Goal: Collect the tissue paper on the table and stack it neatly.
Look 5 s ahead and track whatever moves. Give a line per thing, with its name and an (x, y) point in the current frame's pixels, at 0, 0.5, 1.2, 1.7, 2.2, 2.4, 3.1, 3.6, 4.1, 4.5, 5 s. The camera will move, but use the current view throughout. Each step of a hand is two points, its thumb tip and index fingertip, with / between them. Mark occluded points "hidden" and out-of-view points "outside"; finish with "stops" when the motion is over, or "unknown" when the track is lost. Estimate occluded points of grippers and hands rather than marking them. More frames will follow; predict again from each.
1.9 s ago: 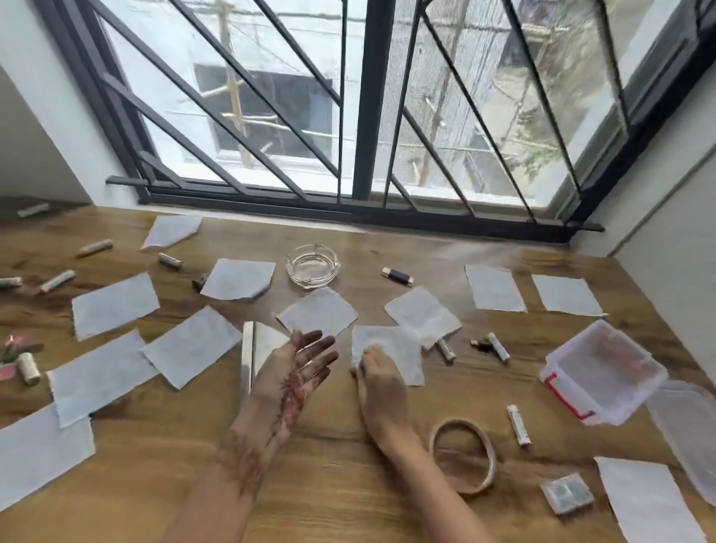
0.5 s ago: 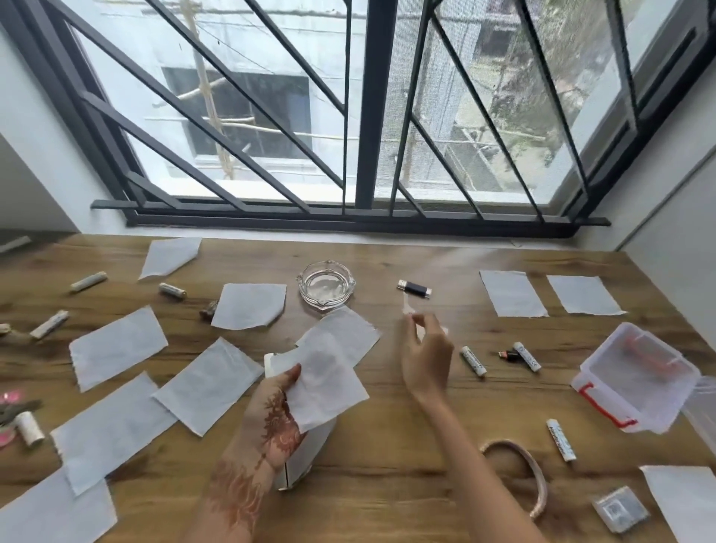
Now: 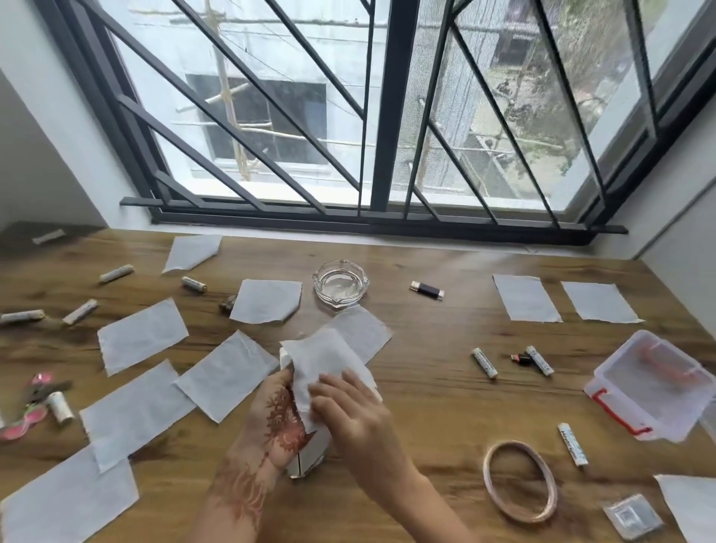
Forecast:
white tissue sheet: (327, 364) (300, 382) (289, 381) hidden hidden hidden hidden hidden hidden hidden hidden
white tissue sheet: (358, 331) (358, 331) (376, 314) (288, 372) (209, 417) (177, 427) (156, 428) hidden hidden hidden hidden
white tissue sheet: (226, 375) (226, 375) (226, 375) (226, 375) (226, 375) (226, 375) (183, 364) (120, 424) (91, 457) (91, 459) hidden
white tissue sheet: (134, 413) (134, 413) (134, 413) (134, 413) (134, 413) (134, 413) (134, 413) (134, 413) (134, 413) (143, 375) (76, 449)
stack of white tissues: (327, 369) (301, 386) (291, 386) (249, 404) (205, 422) (171, 433) (147, 433) (110, 432) (73, 466) (73, 468) (60, 463)
left hand: (317, 354)/(340, 359) (294, 375)/(310, 379) (282, 372)/(296, 374) unknown
right hand: (315, 404)/(315, 404) (352, 344)/(355, 341) (375, 316)/(379, 319) (267, 415)/(265, 402) (237, 361)/(247, 360) (249, 345)/(263, 337) (181, 375)/(180, 371) (59, 482)/(72, 481) (174, 382)/(192, 379) (165, 358)/(168, 364) (46, 514)/(53, 503)

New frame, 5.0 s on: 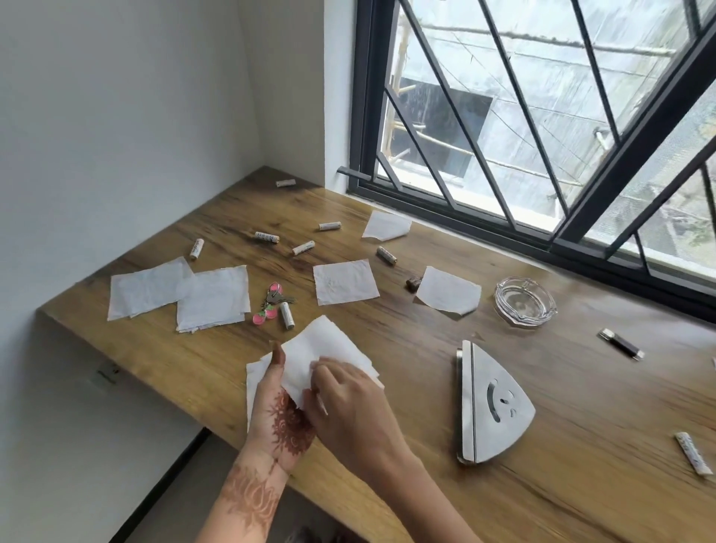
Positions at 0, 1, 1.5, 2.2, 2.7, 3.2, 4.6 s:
white tissue sheet: (327, 353) (215, 358) hidden hidden hidden hidden hidden
white tissue sheet: (345, 282) (346, 284) (262, 343) (245, 358) (240, 359) hidden hidden
white tissue sheet: (256, 383) (256, 383) (256, 383) (256, 383) (288, 376) (220, 351) (145, 345)
white tissue sheet: (213, 298) (213, 298) (213, 298) (213, 298) (213, 298) (213, 298) (230, 275)
stack of white tissues: (326, 358) (217, 360) (235, 357) (231, 362) (223, 362) (216, 358) (137, 345)
left hand: (286, 346)/(331, 347) (215, 342)/(223, 339) (222, 334)/(249, 341) (225, 345)/(240, 347) (221, 344)/(229, 344) (199, 331)/(232, 342) (134, 331)/(132, 334)
right hand: (307, 390)/(309, 385) (329, 302)/(329, 304) (218, 352)/(226, 349) (317, 387)/(333, 386) (328, 377)/(326, 383) (191, 374)/(194, 370) (240, 264)/(239, 267)

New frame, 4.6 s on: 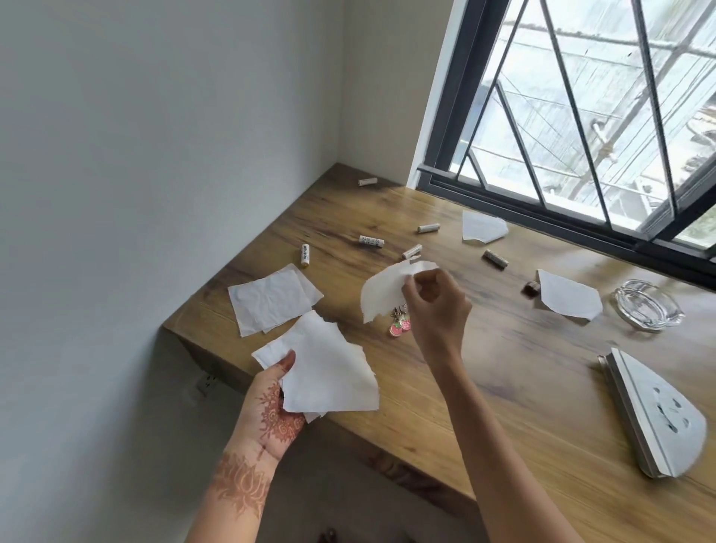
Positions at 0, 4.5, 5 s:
white tissue sheet: (569, 296) (625, 267) (525, 283)
stack of white tissues: (321, 367) (535, 308) (532, 283)
left hand: (304, 351)/(326, 358) (521, 290)/(528, 291) (491, 257)/(537, 271)
right hand: (410, 277)/(412, 280) (620, 282)/(635, 279) (503, 299)/(509, 282)

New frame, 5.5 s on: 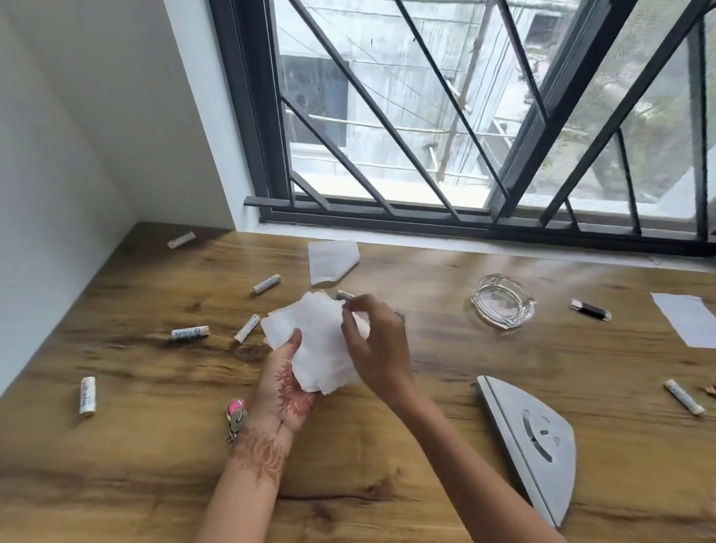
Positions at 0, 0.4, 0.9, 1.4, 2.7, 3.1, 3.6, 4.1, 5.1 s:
white tissue sheet: (317, 339) (307, 325) (307, 325) hidden hidden hidden hidden hidden hidden
white tissue sheet: (332, 261) (332, 261) (356, 250) (339, 353) (633, 371) (700, 369) (659, 363) hidden hidden
white tissue sheet: (688, 319) (688, 319) (688, 319) (688, 319) (688, 319) (688, 319) (705, 317) (686, 372) (648, 373)
stack of white tissues: (314, 341) (306, 326) (306, 327) (337, 357) (630, 374) (698, 370) (660, 365) (702, 382) (655, 375)
left hand: (310, 318)/(327, 323) (288, 312)/(302, 304) (289, 312)/(303, 305) (315, 333)/(356, 332) (628, 354)/(619, 351) (707, 356)/(679, 346) (630, 348)/(666, 344) outside/(695, 360) (644, 366)/(653, 362)
right hand: (344, 311)/(342, 309) (345, 245)/(357, 263) (360, 238)/(367, 243) (355, 371)/(346, 365) (698, 350)/(689, 347) (689, 310)/(690, 317) (689, 311)/(683, 314) (704, 386)/(686, 381) outside

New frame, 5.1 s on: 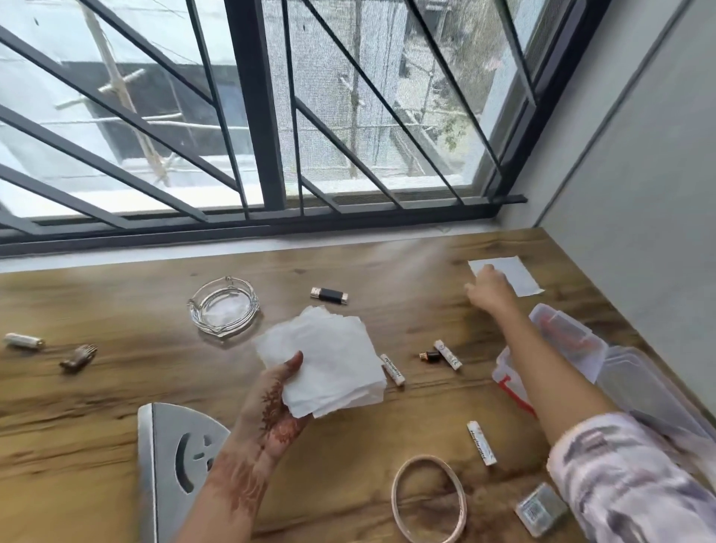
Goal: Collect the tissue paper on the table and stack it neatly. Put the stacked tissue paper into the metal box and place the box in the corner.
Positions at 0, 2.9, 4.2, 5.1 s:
white tissue sheet: (507, 275) (382, 454) hidden hidden
white tissue sheet: hidden (633, 500) outside hidden
stack of white tissues: (324, 360) (388, 497) outside outside
left hand: (309, 354)/(328, 346) (362, 481)/(390, 470) outside/(351, 518) outside
right hand: (470, 285)/(485, 276) (595, 477)/(588, 478) outside (177, 508)/(205, 501)

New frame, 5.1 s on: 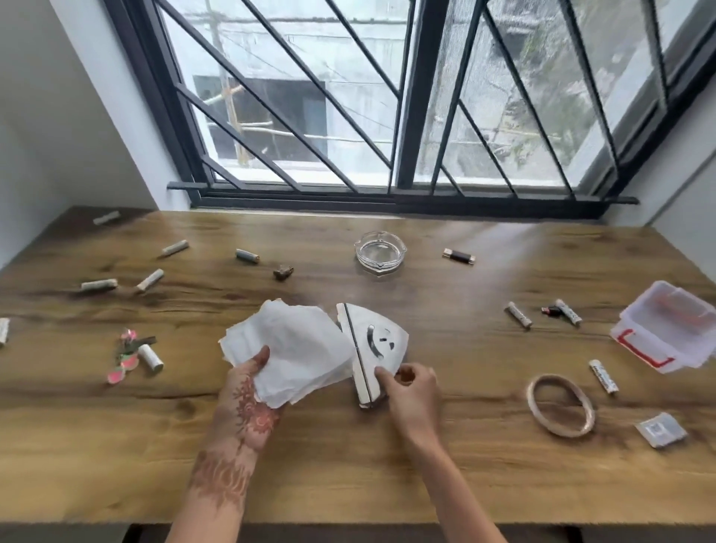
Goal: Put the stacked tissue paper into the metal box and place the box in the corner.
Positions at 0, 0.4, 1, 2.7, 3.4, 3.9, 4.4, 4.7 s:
stack of white tissues: (290, 350) (249, 346) (236, 338) (310, 315) (316, 329) (320, 338) (329, 349) (330, 349)
fan-shaped metal tissue holder: (373, 348) (346, 348) (325, 352) hidden hidden (354, 332) (353, 340) (351, 343)
left hand: (274, 344)/(287, 331) (235, 339)/(243, 328) (222, 331)/(228, 320) unknown
right hand: (376, 366)/(391, 369) (350, 371)/(359, 365) (324, 369)/(355, 349) (326, 366)/(335, 330) unknown

